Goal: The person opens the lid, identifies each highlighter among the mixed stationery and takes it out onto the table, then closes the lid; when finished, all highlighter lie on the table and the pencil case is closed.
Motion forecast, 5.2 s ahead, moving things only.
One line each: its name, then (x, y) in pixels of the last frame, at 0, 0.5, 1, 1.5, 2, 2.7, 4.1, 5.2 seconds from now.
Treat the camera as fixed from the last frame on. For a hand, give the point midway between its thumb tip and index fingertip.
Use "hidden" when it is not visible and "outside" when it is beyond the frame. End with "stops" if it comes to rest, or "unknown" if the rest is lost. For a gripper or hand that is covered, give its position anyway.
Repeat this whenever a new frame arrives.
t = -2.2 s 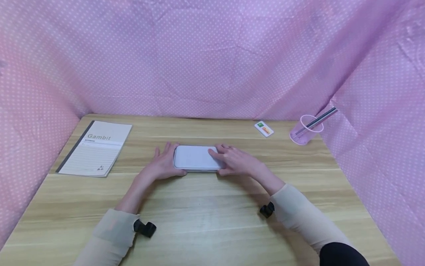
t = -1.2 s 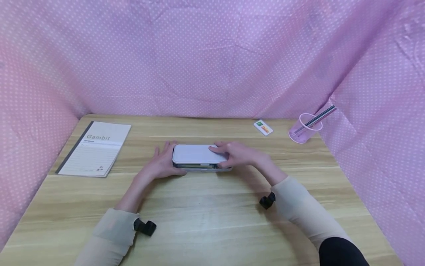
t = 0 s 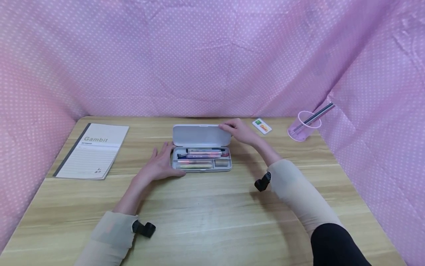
right hand: (218, 129) (221, 122) (222, 124) (222, 126) (224, 122) (221, 137) (212, 155) (213, 156)

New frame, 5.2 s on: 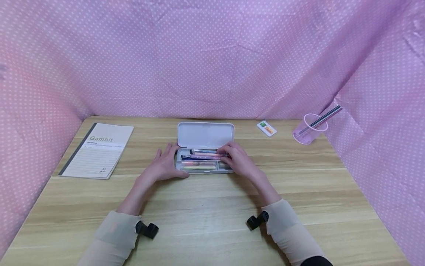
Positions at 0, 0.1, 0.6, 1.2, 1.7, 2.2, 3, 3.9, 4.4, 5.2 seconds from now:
peach highlighter: (209, 154) (209, 154) (209, 155) (211, 154) (225, 151) (252, 147) (257, 150) stops
right hand: (217, 157) (217, 157) (217, 157) (218, 156) (232, 153) (259, 148) (264, 151) (263, 152) (250, 143) (213, 151)

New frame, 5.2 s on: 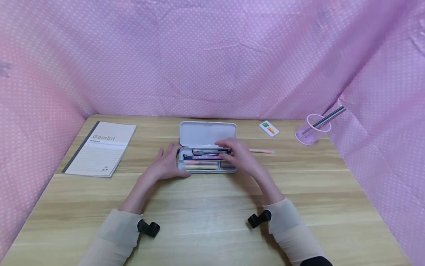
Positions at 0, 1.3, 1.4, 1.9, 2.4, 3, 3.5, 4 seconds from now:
purple highlighter: (209, 157) (210, 158) (210, 158) (213, 157) (235, 153) (258, 154) stops
right hand: (215, 151) (214, 159) (215, 158) (218, 157) (245, 154) (264, 155) stops

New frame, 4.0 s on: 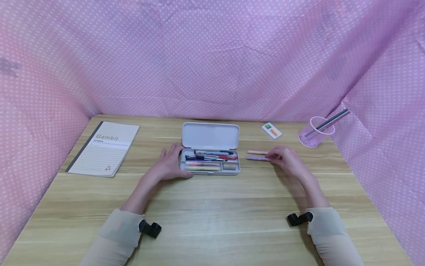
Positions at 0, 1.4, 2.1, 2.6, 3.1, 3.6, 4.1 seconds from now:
right hand: (268, 160) (268, 159) (233, 150) (219, 153) stops

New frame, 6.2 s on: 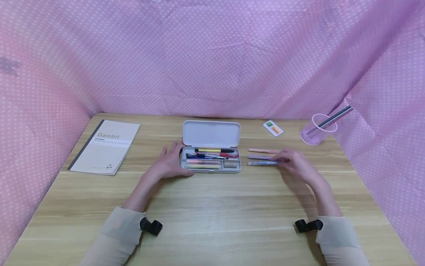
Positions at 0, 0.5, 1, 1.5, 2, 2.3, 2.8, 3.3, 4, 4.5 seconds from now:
right hand: (275, 163) (276, 165) (276, 166) (277, 166) (272, 158) (253, 151) (216, 153) (208, 163) (209, 167) (209, 168)

